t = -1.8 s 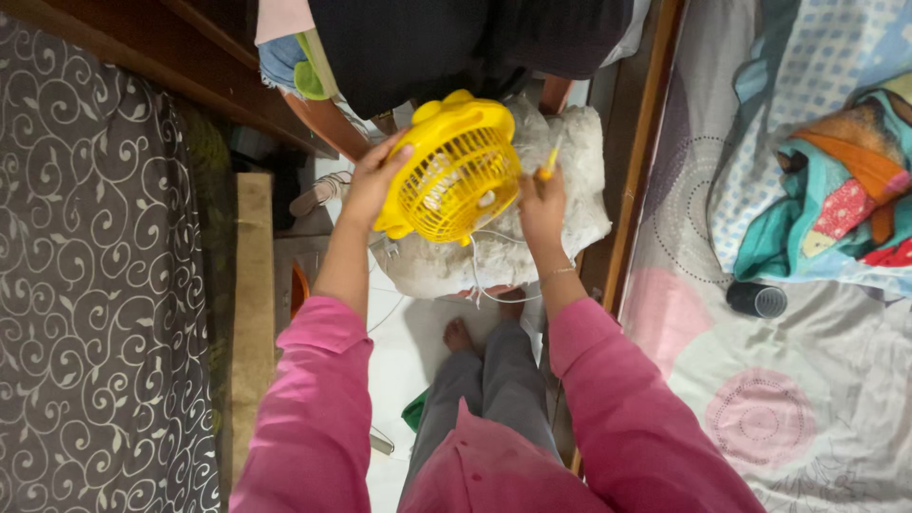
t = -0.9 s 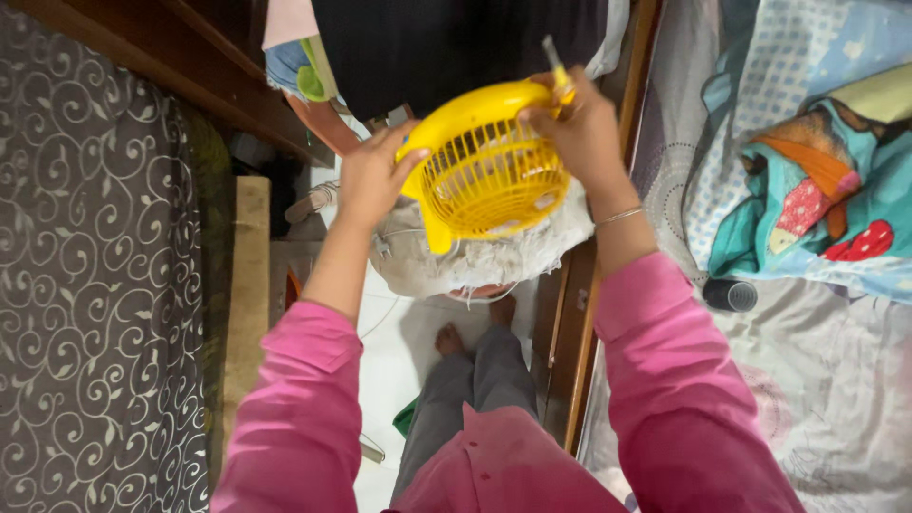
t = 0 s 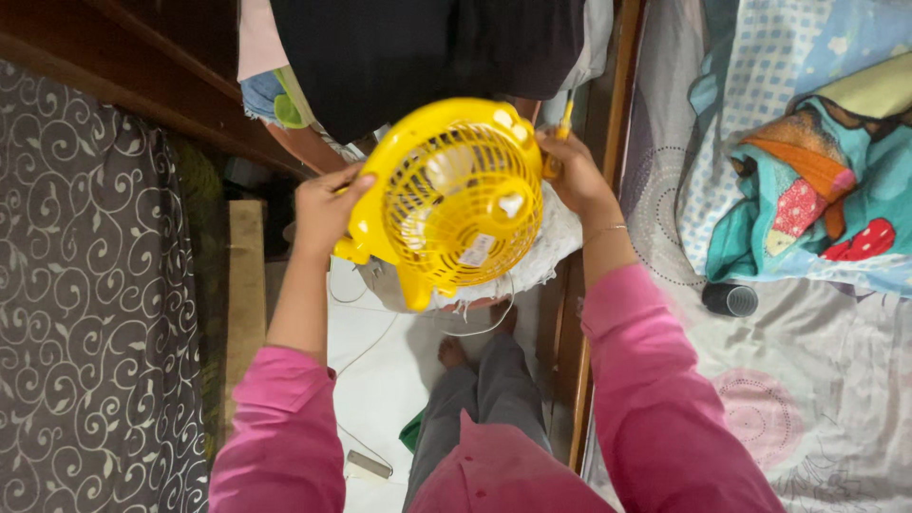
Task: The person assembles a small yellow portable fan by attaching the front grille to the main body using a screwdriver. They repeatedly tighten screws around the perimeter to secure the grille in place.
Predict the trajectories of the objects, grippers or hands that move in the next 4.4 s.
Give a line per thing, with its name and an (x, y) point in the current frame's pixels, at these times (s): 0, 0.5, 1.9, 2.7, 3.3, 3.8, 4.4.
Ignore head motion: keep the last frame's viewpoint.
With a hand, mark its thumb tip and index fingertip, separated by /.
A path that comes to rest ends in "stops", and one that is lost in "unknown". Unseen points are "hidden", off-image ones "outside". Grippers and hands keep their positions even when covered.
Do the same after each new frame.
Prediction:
small yellow portable fan: (449, 197) (445, 183) (445, 188) (436, 212) stops
yellow-handled screwdriver: (560, 135) (581, 75) (584, 164) (469, 212) (474, 218) (459, 198) (460, 192)
left hand: (370, 180)/(364, 163) (342, 162)/(337, 144) (406, 156)/(397, 148) (440, 187)/(422, 178) (431, 176)/(417, 147) stops
right hand: (543, 139)/(540, 132) (532, 108)/(558, 104) (600, 150)/(567, 147) (465, 210)/(458, 196) (464, 191)/(445, 185) (449, 202)/(445, 176) (452, 196)/(456, 177)

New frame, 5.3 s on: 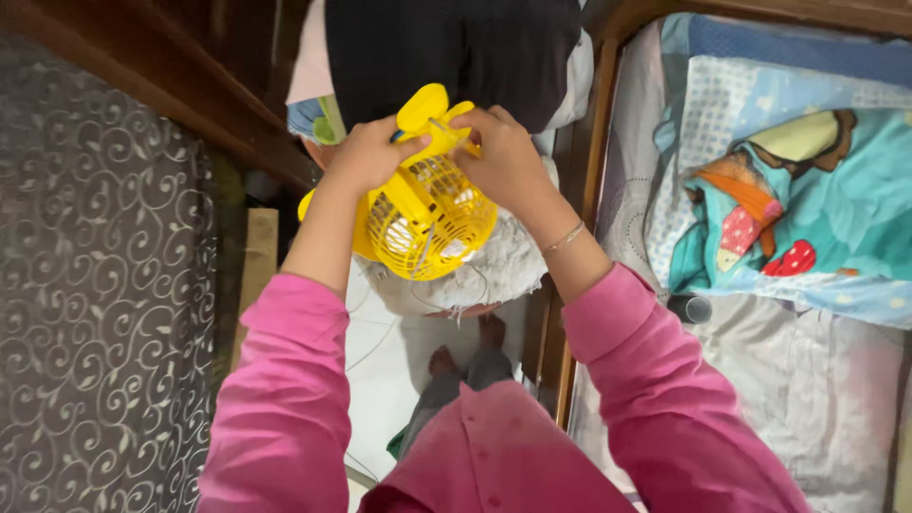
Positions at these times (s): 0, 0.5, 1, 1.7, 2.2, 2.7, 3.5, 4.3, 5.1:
small yellow portable fan: (419, 197) (430, 199) (432, 182) (422, 178) (420, 173) (422, 175) (421, 180) (440, 175) (438, 177)
yellow-handled screwdriver: (459, 140) (467, 134) (476, 130) (474, 126) (493, 143) (484, 133) (476, 130) stops
left hand: (428, 140)/(413, 123) (421, 129)/(417, 122) (431, 121)/(412, 96) (434, 135)/(406, 84) (429, 120)/(400, 94) (427, 120)/(396, 98) (431, 126)/(404, 102) (429, 119)/(411, 95) (429, 120)/(409, 92)
right hand: (460, 152)/(460, 131) (472, 144)/(450, 119) (472, 127)/(447, 106) (468, 143)/(460, 112) (483, 123)/(477, 86) (470, 133)/(485, 93) (473, 132)/(484, 97) (472, 123)/(478, 89) (470, 110)/(476, 90)

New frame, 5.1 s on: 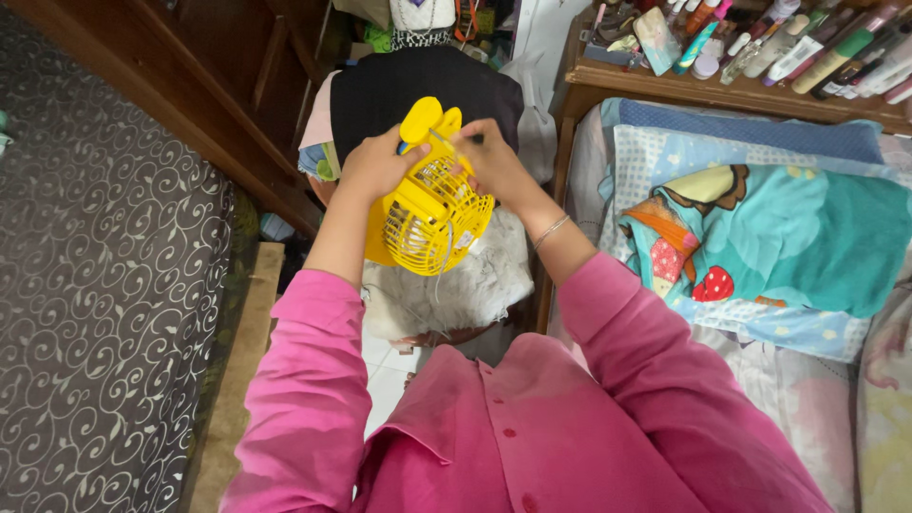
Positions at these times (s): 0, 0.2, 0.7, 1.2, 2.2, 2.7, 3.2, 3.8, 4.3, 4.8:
right hand: (458, 143)/(463, 132) (464, 151)/(469, 132) (460, 147)/(465, 131) (456, 148)/(456, 126) (456, 152)/(457, 130) (458, 152)/(461, 129) (453, 151)/(461, 127) (448, 153)/(462, 110) (445, 155)/(442, 112) (451, 164)/(439, 135)

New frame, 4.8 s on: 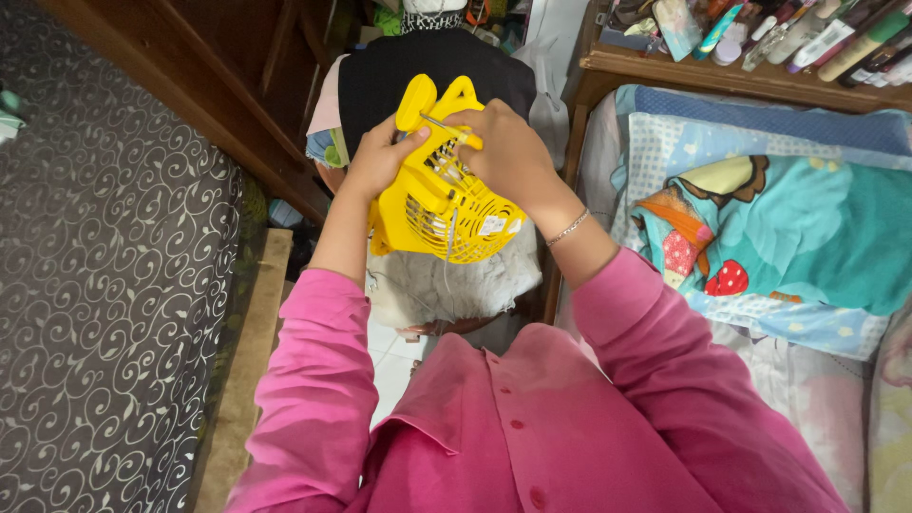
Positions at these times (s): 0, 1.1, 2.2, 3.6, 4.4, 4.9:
small yellow portable fan: (439, 185) (425, 165) (425, 187) (424, 166) (424, 174) (414, 168)
yellow-handled screwdriver: (469, 140) (464, 179) (450, 144) (471, 141) (449, 128) (471, 157)
left hand: (426, 133)/(422, 114) (431, 136)/(404, 110) (434, 124)/(406, 107) (433, 113)/(404, 70) (439, 120)/(414, 89) (435, 124)/(410, 80)
right hand: (462, 152)/(450, 121) (452, 151)/(432, 138) (445, 154)/(429, 120) (456, 112)/(433, 129) (456, 139)/(451, 120) (465, 136)/(439, 125)

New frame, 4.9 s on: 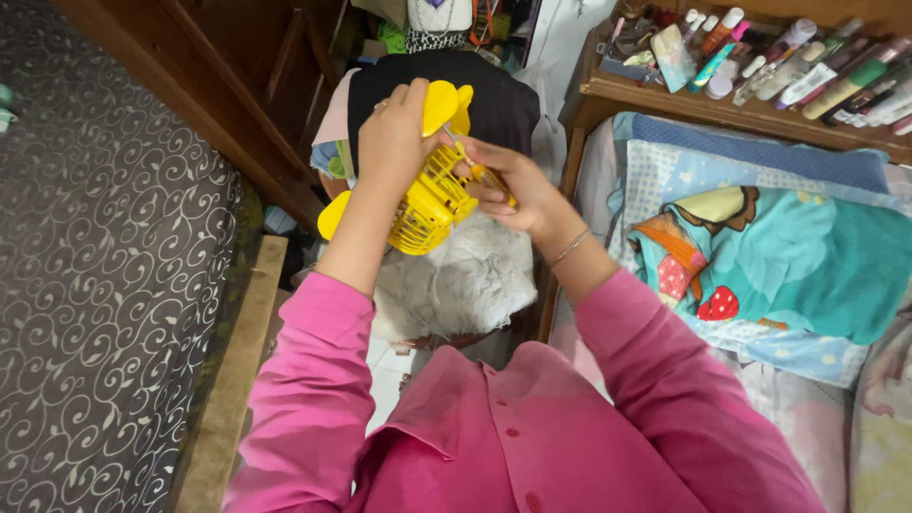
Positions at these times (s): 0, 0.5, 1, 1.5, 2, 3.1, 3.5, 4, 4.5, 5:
yellow-handled screwdriver: (480, 171) (457, 140) (490, 163) (470, 154) (488, 174) (469, 139) (484, 171) (462, 139) (490, 166) (491, 173)
right hand: (476, 151)/(450, 139) (469, 152)/(458, 135) (485, 142)/(460, 139) (464, 157)/(463, 138) (472, 150)/(450, 159) (475, 153)/(473, 136) (481, 146)/(455, 141) (474, 147)/(460, 124) (483, 145)/(461, 155) (479, 140)/(459, 150)

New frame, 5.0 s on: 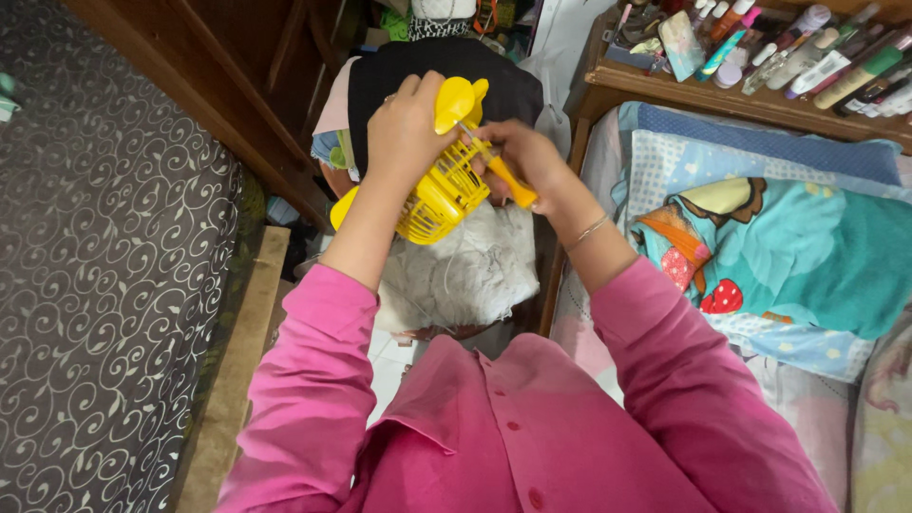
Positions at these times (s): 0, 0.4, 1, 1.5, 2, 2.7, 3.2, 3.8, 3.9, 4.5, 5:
small yellow portable fan: (433, 171) (442, 171) (447, 179) stops
yellow-handled screwdriver: (497, 165) (493, 159) (481, 136) (500, 158) (476, 139) (490, 142) (484, 138) stops
right hand: (486, 131)/(465, 142) (485, 153)/(474, 134) (486, 134)/(484, 132) (485, 129)/(473, 139) (490, 137)/(491, 112) (477, 149)/(492, 117) (485, 134)/(501, 106) (485, 138)/(494, 110) (484, 148)/(499, 109) (484, 142)/(489, 120) (481, 144)/(493, 118)

